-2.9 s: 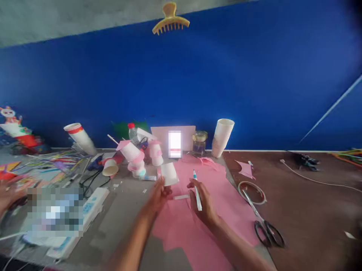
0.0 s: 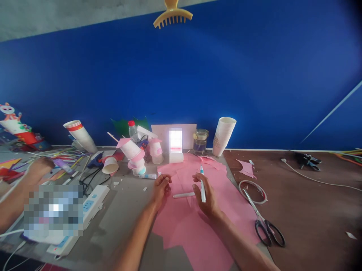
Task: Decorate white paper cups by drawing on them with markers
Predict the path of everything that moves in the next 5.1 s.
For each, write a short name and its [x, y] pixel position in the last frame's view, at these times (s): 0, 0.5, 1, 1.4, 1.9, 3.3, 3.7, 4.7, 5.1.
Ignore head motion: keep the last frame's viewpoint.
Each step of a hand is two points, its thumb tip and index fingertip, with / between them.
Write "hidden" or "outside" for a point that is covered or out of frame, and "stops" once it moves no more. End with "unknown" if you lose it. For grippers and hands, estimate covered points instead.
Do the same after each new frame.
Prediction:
white paper cup: [176, 157] [176, 157] [185, 163] [193, 169] [194, 176] [202, 172] [199, 175] [199, 174] [194, 178]
white marker with teal tip: [203, 185] [203, 181] [204, 181] [214, 176] [212, 178] [217, 173] [208, 174] [211, 175] [208, 181]
left hand: [171, 178]/[170, 177] [169, 170]/[167, 170] unknown
right hand: [196, 185]/[196, 176] [197, 182]/[197, 172] [197, 181]/[198, 172] [204, 175]/[211, 165] [203, 181]/[206, 167] [207, 177]/[212, 163] [202, 178]/[204, 165] [201, 174]/[205, 165] [200, 176]/[199, 168]

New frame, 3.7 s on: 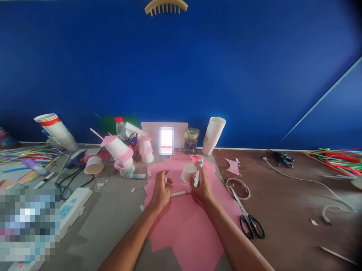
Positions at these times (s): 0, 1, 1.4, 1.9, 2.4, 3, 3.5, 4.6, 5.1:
white paper cup: [189, 174] [189, 173] [184, 177] [180, 175] [172, 168] stops
white marker with teal tip: [198, 173] [200, 174] [198, 180] [198, 175] [203, 181] [195, 187] [195, 187] [195, 187] [198, 186]
left hand: [168, 183]/[169, 173] [177, 183]/[176, 178] [179, 185]/[181, 176] [178, 184]/[179, 180] [165, 173]/[169, 177] stops
right hand: [192, 178]/[194, 164] [191, 174]/[195, 165] [190, 176]/[190, 168] [194, 174]/[194, 166] [199, 175]/[193, 179] [186, 183]/[183, 183] [185, 183]/[182, 184] [186, 183]/[182, 184] [188, 182]/[185, 182]

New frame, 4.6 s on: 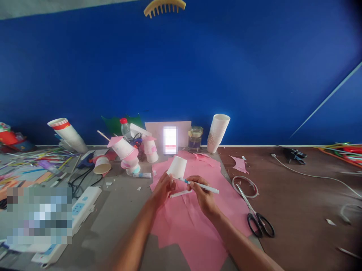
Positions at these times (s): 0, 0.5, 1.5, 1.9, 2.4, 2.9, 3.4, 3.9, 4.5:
right hand: [191, 181]/[187, 182] [193, 180]/[189, 180] [193, 181]/[190, 180] [193, 181]/[190, 180] [193, 181]/[190, 180] [192, 181]/[189, 182] [193, 182]/[189, 181] [190, 183]/[187, 182] [196, 180]/[193, 170]

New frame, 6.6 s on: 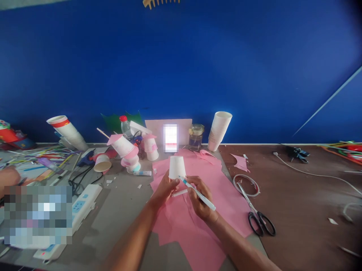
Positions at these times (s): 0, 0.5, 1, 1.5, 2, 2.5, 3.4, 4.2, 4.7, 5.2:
right hand: [190, 187]/[186, 182] [192, 185]/[189, 181] [191, 186]/[187, 181] [191, 185]/[187, 181] [195, 181]/[191, 176] [194, 182]/[189, 178] stops

